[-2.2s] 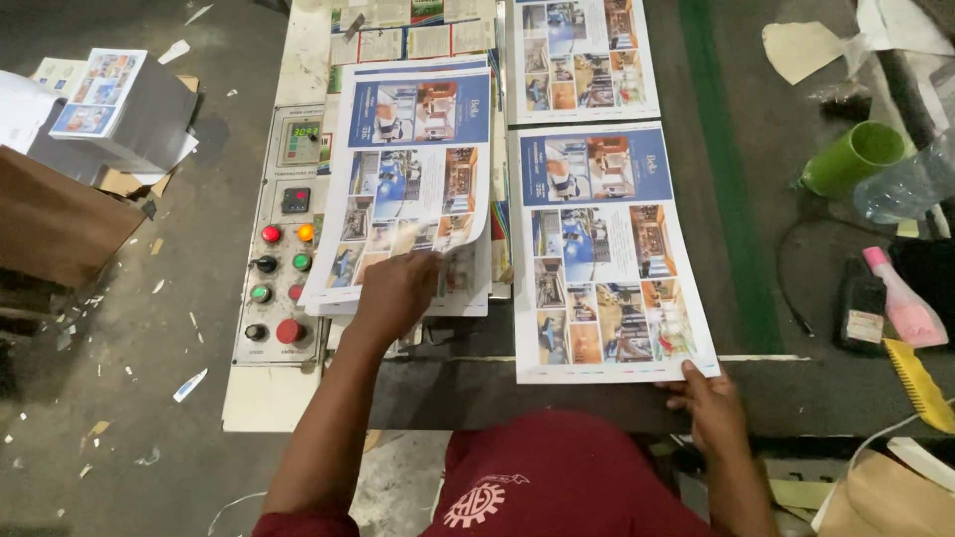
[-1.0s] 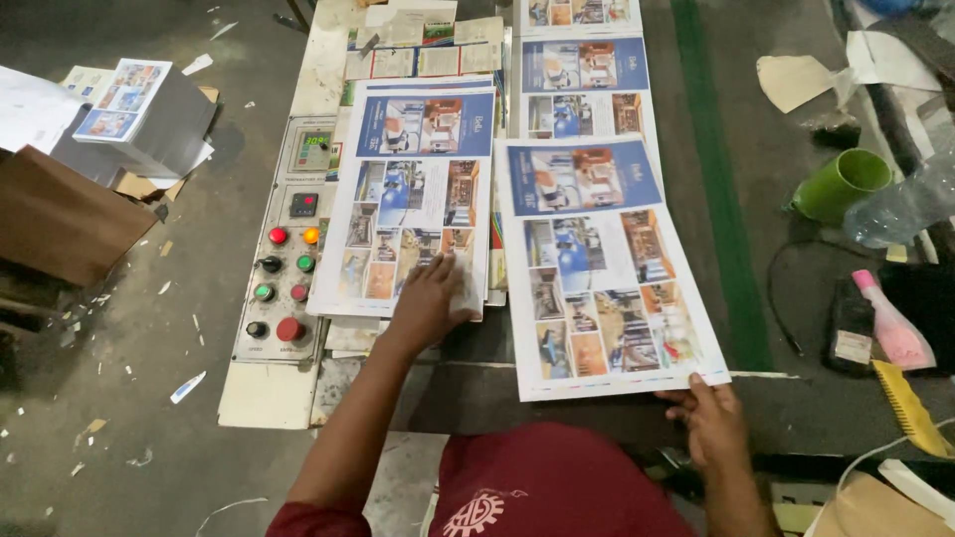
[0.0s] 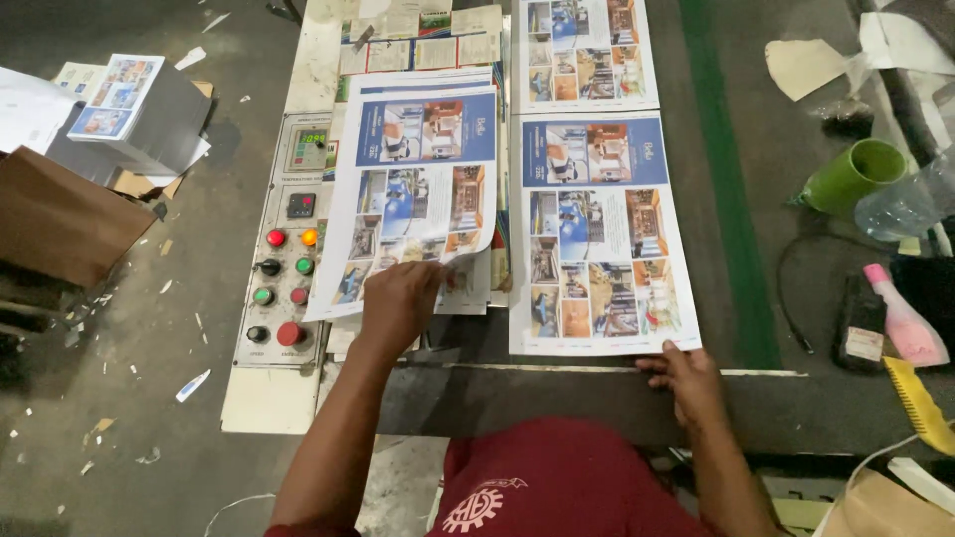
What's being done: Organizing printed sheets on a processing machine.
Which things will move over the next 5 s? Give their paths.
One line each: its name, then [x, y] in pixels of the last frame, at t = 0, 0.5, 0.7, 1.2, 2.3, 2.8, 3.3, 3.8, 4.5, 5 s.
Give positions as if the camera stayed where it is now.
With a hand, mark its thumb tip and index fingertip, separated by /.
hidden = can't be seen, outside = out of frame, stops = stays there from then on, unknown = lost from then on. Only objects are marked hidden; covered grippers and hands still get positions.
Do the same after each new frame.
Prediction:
printed brochure sheet: [600, 233] [569, 174] [569, 174] [569, 174] hidden hidden hidden hidden hidden hidden
printed brochure sheet: [410, 201] [412, 197] [471, 200] [580, 237] outside stops
printed brochure sheet: hidden [313, 223] [313, 223] [313, 223] [435, 242] [642, 218] [710, 203] [727, 194] [751, 135] [693, 63]
printed brochure sheet: hidden hidden hidden hidden [452, 135] [452, 135] [452, 135] [474, 156] [523, 161] [523, 159]
left hand: [443, 275]/[442, 278] [404, 257]/[403, 260] [519, 317]/[509, 309] [469, 330]/[458, 295] [442, 340]/[445, 320] [600, 354]/[608, 329] [488, 277]/[462, 238] [446, 290]/[447, 259] [475, 295]/[476, 283] [467, 283]/[464, 277]
right hand: [668, 344]/[662, 340] [657, 358]/[655, 342] [612, 359]/[605, 340] [666, 347]/[666, 334] [672, 308]/[677, 299] [596, 342]/[583, 345] [670, 321]/[655, 322] [675, 323]/[663, 324] [651, 271]/[639, 266] [654, 219]/[653, 212]

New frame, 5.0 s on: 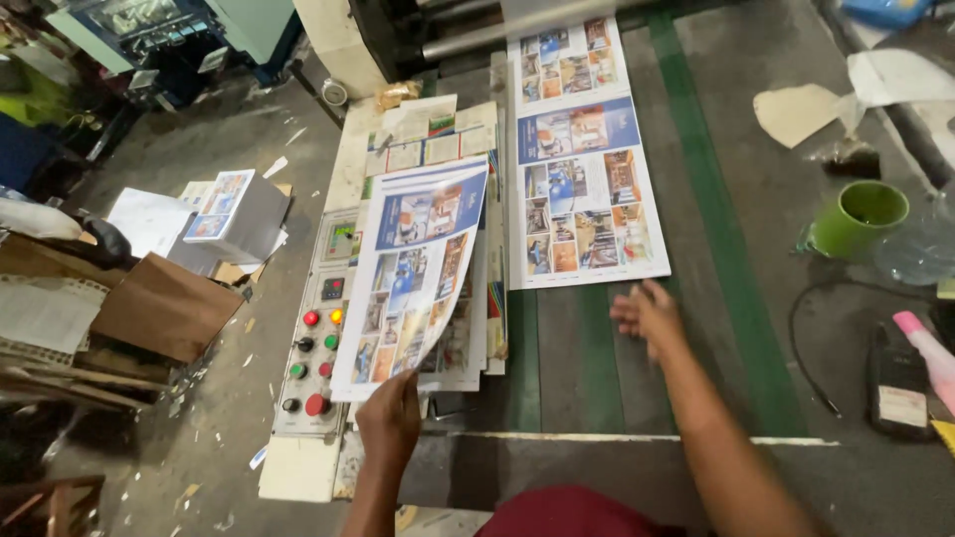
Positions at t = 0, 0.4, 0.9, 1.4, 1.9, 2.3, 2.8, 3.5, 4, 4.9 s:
printed brochure sheet: [413, 280] [419, 340] [512, 363] [449, 317] [419, 249] [419, 249] [419, 249] [419, 249] [419, 249] hidden
printed brochure sheet: hidden [330, 317] [330, 317] [302, 322] [303, 315] [325, 378] [539, 338] [521, 265] [342, 174] [342, 174]
printed brochure sheet: hidden hidden hidden hidden [425, 345] [425, 345] [402, 314] [349, 318] [376, 367] [484, 354]
printed brochure sheet: hidden hidden hidden hidden hidden hidden [313, 336] [313, 336] [313, 336] [375, 291]
left hand: [415, 379]/[414, 373] [539, 431]/[534, 415] [458, 402]/[440, 356] [431, 375]/[428, 376] [365, 355]/[366, 354] [538, 443]/[528, 427] [459, 416]/[438, 374] [396, 397]/[397, 383] [517, 457]/[518, 433] [439, 375]/[427, 381]
right hand: [631, 291]/[634, 282] [560, 402]/[552, 386] [702, 447]/[707, 425] [663, 362]/[661, 350] [639, 365]/[666, 345] [572, 405]/[557, 396] [717, 426]/[713, 414] [659, 334]/[658, 325] [587, 412]/[578, 407] [715, 447]/[717, 435]

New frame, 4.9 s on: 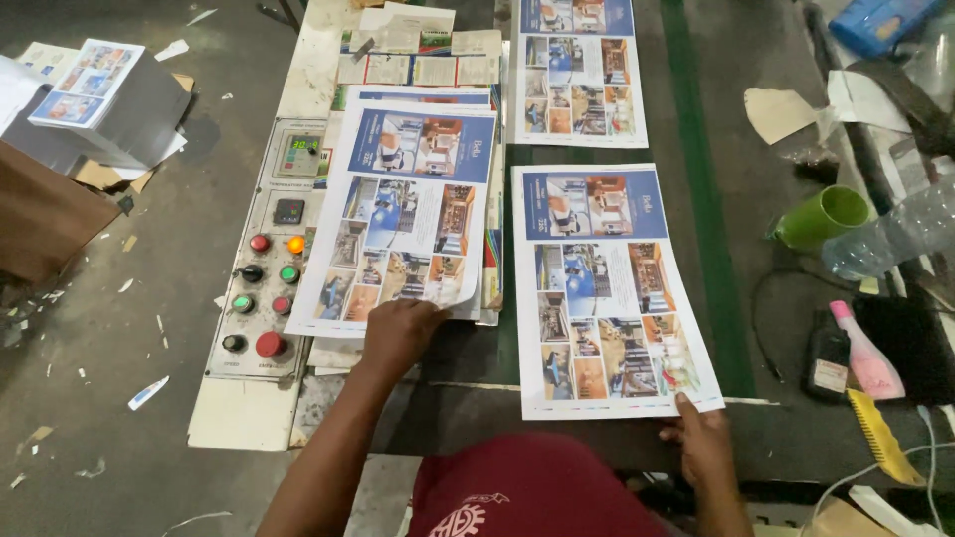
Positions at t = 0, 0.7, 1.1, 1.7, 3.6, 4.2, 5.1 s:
printed brochure sheet: [609, 286] [583, 172] [583, 172] [583, 172] hidden hidden hidden
printed brochure sheet: [403, 216] [372, 215] [452, 303] [622, 326] [588, 70] stops
printed brochure sheet: hidden hidden [326, 239] [404, 222] [623, 310] [605, 257] [512, 126]
printed brochure sheet: hidden hidden hidden hidden [396, 212] [412, 219] [493, 264]
left hand: [445, 317]/[429, 323] [399, 319]/[403, 300] [549, 406]/[545, 381] [423, 338]/[423, 314] [442, 331]/[418, 287] [434, 340]/[431, 322] [492, 378]/[500, 350]
right hand: [683, 399]/[681, 389] [627, 325]/[624, 315] [576, 368]/[569, 346] [715, 426]/[714, 408] [685, 411]/[694, 396] [650, 350]/[648, 342] [597, 352]/[592, 340]

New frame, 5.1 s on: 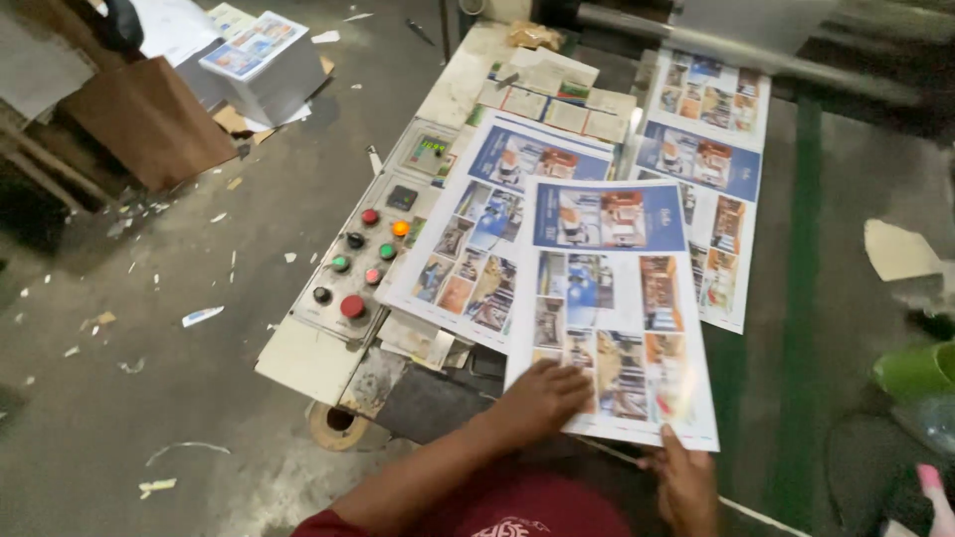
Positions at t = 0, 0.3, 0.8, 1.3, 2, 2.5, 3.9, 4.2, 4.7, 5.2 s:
printed brochure sheet: [612, 306] [685, 373] [683, 356] [761, 213] [761, 213] [761, 213] [761, 213] [761, 213] hidden hidden
printed brochure sheet: [485, 224] [485, 224] [543, 248] [627, 313] [691, 368] [748, 411] [722, 217] stops
printed brochure sheet: hidden hidden hidden hidden [509, 253] [539, 255] [650, 354] [689, 398] [732, 399] [928, 267]
printed brochure sheet: hidden hidden hidden hidden hidden hidden [496, 247] [516, 240] [542, 269] [557, 302]
left hand: [568, 413]/[585, 389] [509, 359]/[512, 319] [501, 338]/[498, 335] [505, 385]/[518, 369] [521, 381]/[523, 358] [504, 340]/[507, 331] [519, 382]/[520, 348] [492, 345]/[497, 329] [522, 355]/[524, 346] [533, 396]/[546, 379]
right hand: [665, 431]/[661, 418] [727, 478]/[736, 455] [718, 495]/[716, 481] [687, 462]/[674, 448] [714, 462]/[712, 448] outside/[761, 529] [723, 493]/[722, 479] outside/[755, 536] [730, 522]/[722, 509] [699, 487]/[693, 474]

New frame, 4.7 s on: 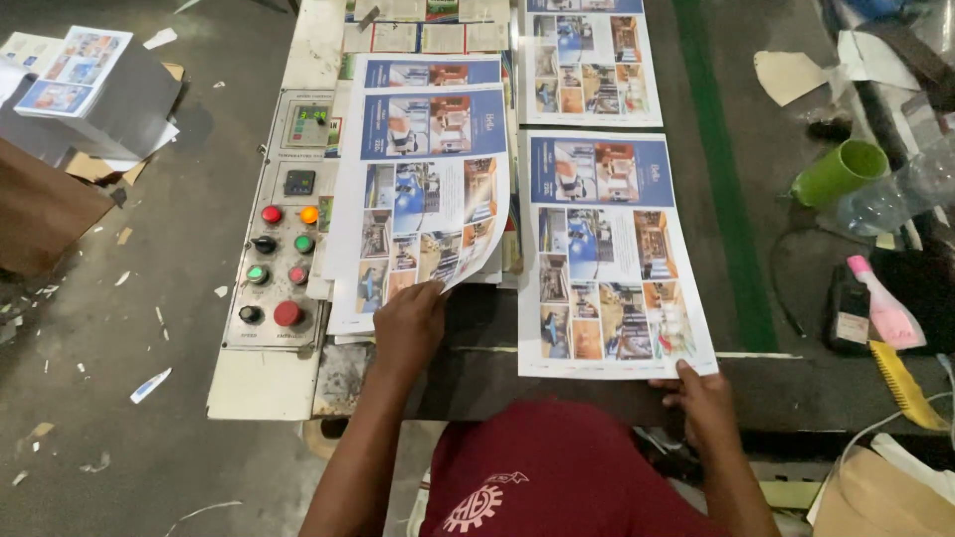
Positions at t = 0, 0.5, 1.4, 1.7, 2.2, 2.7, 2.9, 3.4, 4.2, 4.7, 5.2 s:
printed brochure sheet: [609, 251] [687, 34] [687, 34] [687, 34] [687, 34] [687, 34] [687, 34] [687, 34] hidden hidden hidden
printed brochure sheet: [422, 206] [437, 230] [654, 273] [642, 270] [624, 218] [621, 147] stops
printed brochure sheet: [430, 72] [430, 72] [430, 72] [469, 164] [476, 152] [488, 136] [607, 122] [633, 249] [652, 215] [670, 29] [670, 29]
printed brochure sheet: hidden hidden hidden hidden [482, 242] [482, 242] [482, 242] [482, 242] [448, 204] [488, 205] [621, 240]
left hand: [443, 298]/[442, 288] [464, 330]/[467, 309] [456, 291]/[443, 260] [436, 267]/[430, 268] [418, 273]/[418, 266] [430, 279]/[433, 261] [522, 312]/[523, 296] [472, 311]/[445, 268] [447, 309]/[445, 298] [512, 337]/[514, 315] [483, 333]/[467, 295]
right hand: [679, 363]/[671, 356] [645, 347]/[639, 338] [712, 382]/[710, 369] [693, 387]/[685, 380] [658, 322]/[650, 317] [646, 274]/[635, 275] [587, 324]/[571, 305] [678, 351]/[673, 342] [655, 332]/[648, 324] [593, 352]/[583, 336] [671, 353]/[664, 345]

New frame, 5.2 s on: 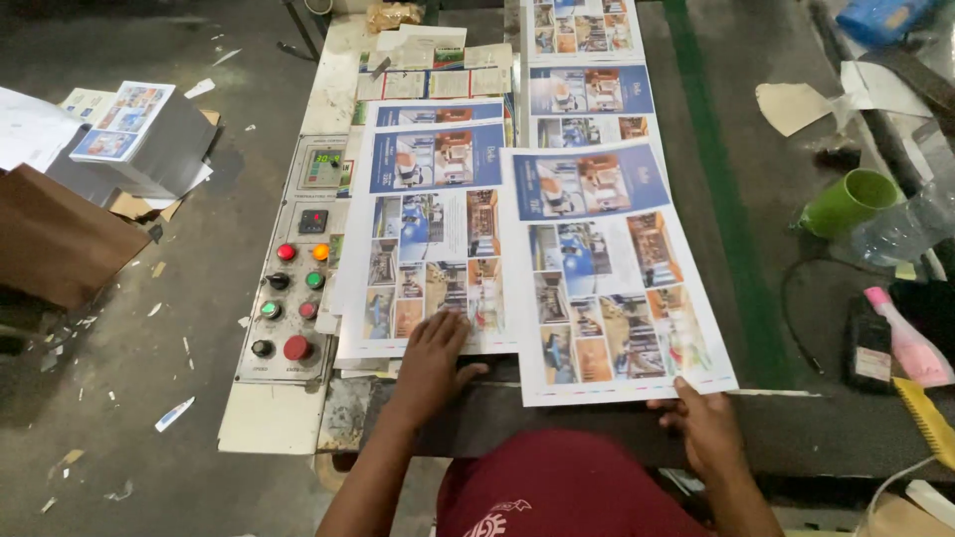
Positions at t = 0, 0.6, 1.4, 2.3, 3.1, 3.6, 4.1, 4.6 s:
printed brochure sheet: [609, 272] [626, 293] [533, 40] stops
printed brochure sheet: [430, 239] [434, 237] [448, 269] [624, 294] [591, 249] [508, 220] stops
printed brochure sheet: [433, 113] [433, 113] [433, 113] [415, 238] [423, 246] [481, 282] [553, 290] [616, 290]
printed brochure sheet: hidden hidden hidden hidden [410, 121] [410, 121] [396, 216] [408, 216]
left hand: [481, 362]/[466, 323] [453, 336]/[444, 331] [505, 374]/[507, 357] [427, 328]/[430, 316] [444, 323]/[441, 318] [531, 387]/[530, 369] [466, 301]/[451, 270] [473, 302]/[434, 261]
right hand: [677, 381]/[671, 372] [689, 409]/[680, 403] [610, 387]/[600, 374] [705, 402]/[699, 394] [659, 342]/[655, 336] [589, 391]/[578, 377] [649, 384]/[644, 376] [706, 398]/[703, 382]

